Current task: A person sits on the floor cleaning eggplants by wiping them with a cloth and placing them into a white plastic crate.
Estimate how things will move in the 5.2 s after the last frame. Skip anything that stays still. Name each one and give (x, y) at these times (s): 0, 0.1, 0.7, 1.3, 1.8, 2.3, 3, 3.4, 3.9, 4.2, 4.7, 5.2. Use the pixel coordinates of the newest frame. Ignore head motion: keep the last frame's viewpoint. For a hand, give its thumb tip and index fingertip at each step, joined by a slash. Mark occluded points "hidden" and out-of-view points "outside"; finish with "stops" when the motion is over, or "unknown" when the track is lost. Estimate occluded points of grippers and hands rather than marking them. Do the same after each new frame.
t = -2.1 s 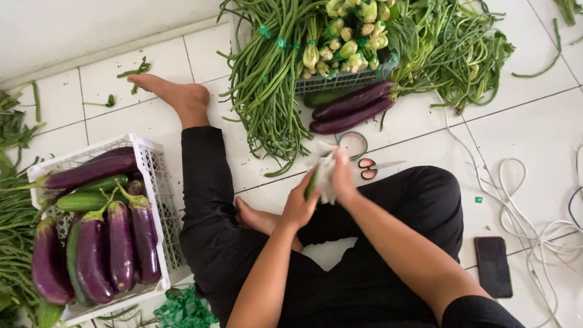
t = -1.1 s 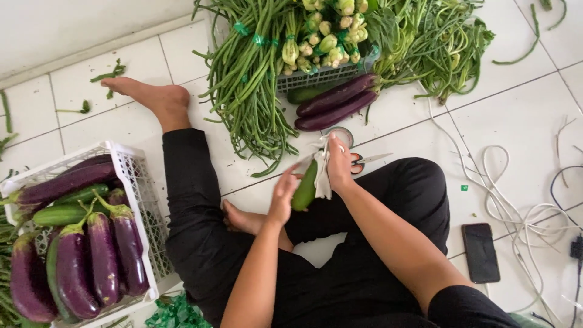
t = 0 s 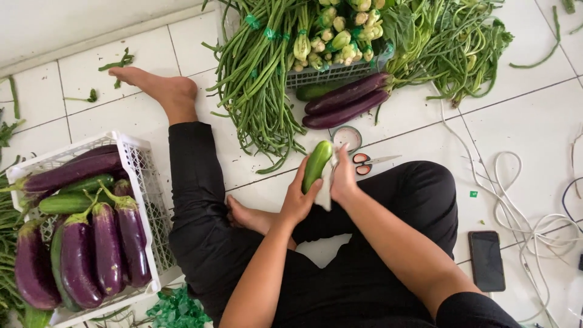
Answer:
green cucumber: (316, 167) (316, 168) (318, 176) (309, 174) (323, 182) (300, 180) (317, 180) (317, 181) (298, 174) (316, 182) (294, 172) (315, 177)
white wiping cloth: (328, 180) (332, 156) (334, 170) (321, 164) (345, 172) (310, 164) (341, 173) (340, 171) (313, 156) (337, 174) (303, 162) (335, 172)
left hand: (320, 179)/(307, 155) (322, 181)/(310, 157) (330, 188)/(314, 160) (321, 184)/(308, 164) (327, 196)/(316, 173) (313, 185)/(303, 171) (321, 195)/(313, 174) (322, 197)/(313, 175) (311, 183)/(301, 167) (323, 197)/(316, 178) (304, 182)/(294, 168) (323, 189)/(315, 173)
right hand: (348, 141)/(329, 145) (353, 131)/(338, 133) (340, 137)/(319, 147) (328, 143)/(312, 134) (340, 130)/(341, 156) (305, 160)/(300, 162) (344, 131)/(339, 155) (335, 133)/(328, 157) (306, 159)/(306, 139) (337, 134)/(339, 160) (300, 168)/(313, 139) (331, 136)/(325, 156)

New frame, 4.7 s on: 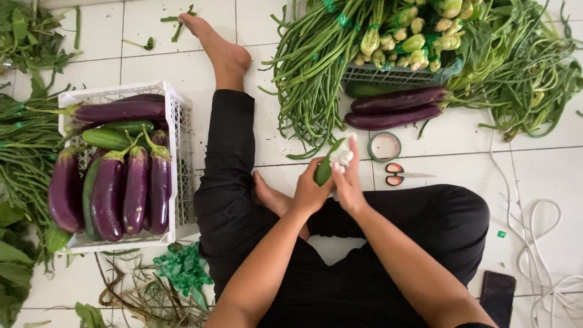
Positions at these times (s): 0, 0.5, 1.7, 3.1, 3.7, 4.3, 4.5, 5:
green cucumber: (329, 164) (350, 175) (311, 155) (298, 153) (363, 178) (357, 184) (357, 183) (347, 185)
white wiping cloth: (342, 157) (370, 175) (312, 177) (328, 160) (362, 151) (364, 158) (377, 163) (355, 156)
left hand: (336, 177)/(330, 160) (356, 189)/(351, 171) (317, 175)/(299, 144) (318, 168)/(289, 144) (366, 204)/(357, 168) (362, 199)/(356, 182) (360, 198)/(350, 168) (356, 197)/(349, 170)
right hand: (337, 163)/(358, 136) (377, 138)/(363, 157) (306, 185)/(309, 160) (323, 188)/(334, 170) (391, 146)/(374, 145) (388, 144)/(393, 137) (397, 151)/(390, 138) (369, 147)/(367, 158)

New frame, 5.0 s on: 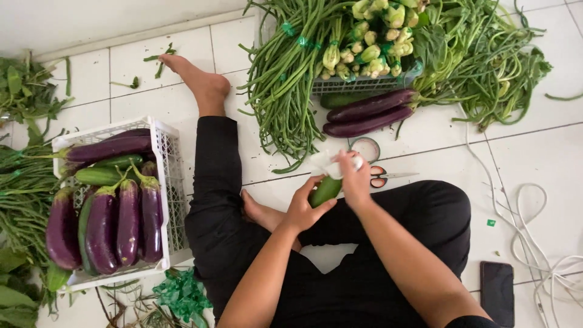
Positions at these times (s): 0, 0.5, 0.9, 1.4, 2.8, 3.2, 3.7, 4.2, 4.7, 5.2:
green cucumber: (326, 190) (291, 159) (292, 157) (325, 191) (67, 218) (61, 210) (76, 226) stops
white wiping cloth: (332, 163) (302, 157) (296, 179) (339, 178) (282, 208) (287, 203) (343, 182) (364, 120) (370, 118) (350, 219)
long purple eggplant: (370, 105) (370, 105) (370, 105) (370, 105) (370, 105) (370, 105) (370, 105) (366, 104) (369, 102) (329, 173)
left hand: (336, 200)/(328, 176) (273, 173)/(252, 176) (268, 173)/(281, 162) (334, 201)/(327, 174) (74, 229)/(44, 222) (101, 200)/(82, 190) (235, 176)/(223, 171) (233, 174)/(221, 169) (231, 172)/(221, 169) (316, 211)/(309, 176)
right hand: (343, 153)/(343, 164) (289, 199)/(283, 181) (293, 202)/(292, 171) (352, 144)/(335, 156) (292, 189)/(285, 198) (296, 184)/(285, 194) (333, 157)/(339, 155) (370, 124)/(364, 93) (379, 122)/(366, 96) (333, 190)/(336, 165)

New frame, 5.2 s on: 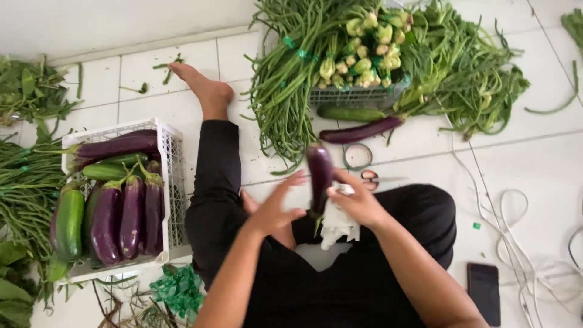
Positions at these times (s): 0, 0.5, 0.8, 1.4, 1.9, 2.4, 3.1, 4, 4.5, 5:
white wiping cloth: (339, 219) (352, 203) (326, 196) (310, 208) (314, 204) (331, 199) (347, 171) (343, 172) (299, 176) (331, 161)
long purple eggplant: (320, 178) (301, 187) (290, 181) (294, 175) (307, 178) (321, 185) (337, 200) (340, 206) (311, 185) (329, 204)
left hand: (307, 212)/(301, 179) (296, 187)/(309, 182) (291, 184)/(298, 170) (293, 187)/(303, 166) (308, 192)/(311, 174) (320, 198)/(313, 174) (341, 223)/(334, 185) (340, 226)/(333, 186) (305, 206)/(306, 184) (309, 205)/(329, 183)
right hand: (323, 191)/(325, 168) (394, 182)/(362, 167) (357, 182)/(328, 172) (311, 208)/(313, 196) (316, 207)/(309, 207) (338, 184)/(324, 197) (355, 156)/(345, 172) (347, 174)/(353, 147) (300, 211)/(290, 195) (328, 159)/(337, 124)

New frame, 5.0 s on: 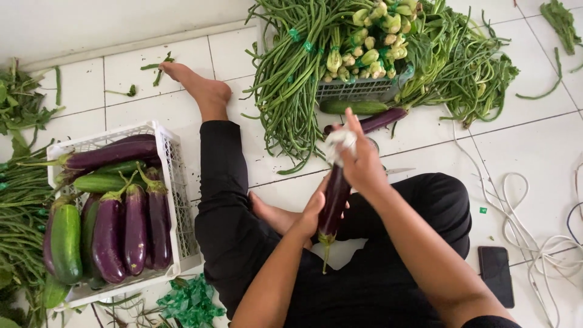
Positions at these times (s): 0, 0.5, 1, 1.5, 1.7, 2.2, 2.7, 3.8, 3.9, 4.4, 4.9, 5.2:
white wiping cloth: (341, 145) (307, 176) (353, 144) (332, 143) (337, 141) (320, 148) (325, 144) (293, 174) (297, 170) (365, 134) (351, 133) (326, 149)
long purple eggplant: (335, 191) (308, 164) (328, 191) (326, 190) (331, 192) (319, 194) (318, 168) (284, 145) (292, 142) (341, 176) (335, 171) (312, 156)
left hand: (319, 192)/(335, 169) (287, 178)/(302, 159) (319, 191)/(328, 171) (314, 181)/(332, 176) (316, 183)/(333, 176) (322, 186)/(316, 170) (330, 163)/(318, 150) (276, 151)/(271, 132) (291, 151)/(284, 134) (352, 199)/(334, 167) (338, 193)/(322, 163) (321, 165)/(309, 156)
right hand: (338, 142)/(345, 106) (302, 201)/(298, 170) (348, 151)/(346, 130) (328, 153)/(343, 141) (337, 144)/(336, 145) (320, 156)/(327, 138) (327, 159)/(328, 140) (298, 192)/(284, 170) (300, 190)/(294, 159) (363, 142)/(361, 132) (373, 138)/(340, 132) (328, 162)/(314, 165)

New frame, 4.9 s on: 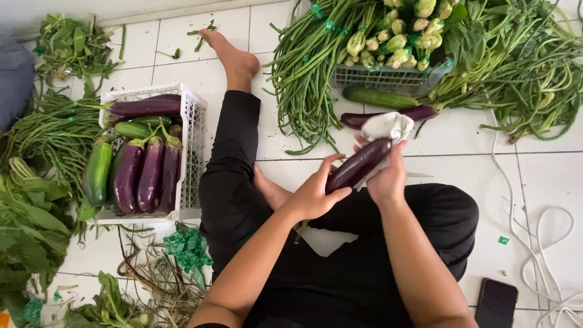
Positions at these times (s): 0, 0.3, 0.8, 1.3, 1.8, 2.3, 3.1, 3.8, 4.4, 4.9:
white wiping cloth: (387, 129) (356, 141) (354, 151) (398, 132) (378, 142) (370, 139) (355, 148) (341, 160) (396, 141) (417, 148)
long purple eggplant: (355, 169) (333, 147) (336, 144) (363, 166) (351, 169) (345, 170) (344, 163) (345, 140) (366, 170) (373, 179)
left hand: (351, 193)/(345, 156) (339, 159)/(332, 146) (345, 160)/(330, 129) (358, 191)/(356, 154) (354, 185)/(350, 150) (352, 182)/(345, 155) (347, 173)/(343, 142) (342, 172)/(337, 133) (367, 204)/(367, 156) (358, 205)/(357, 181)
right hand: (411, 140)/(377, 126) (354, 156)/(340, 156) (357, 156)/(338, 157) (411, 142)/(386, 127) (386, 151)/(377, 129) (368, 154)/(362, 135) (366, 173)/(372, 152) (336, 171)/(335, 148) (402, 155)/(401, 139) (442, 150)/(422, 142)

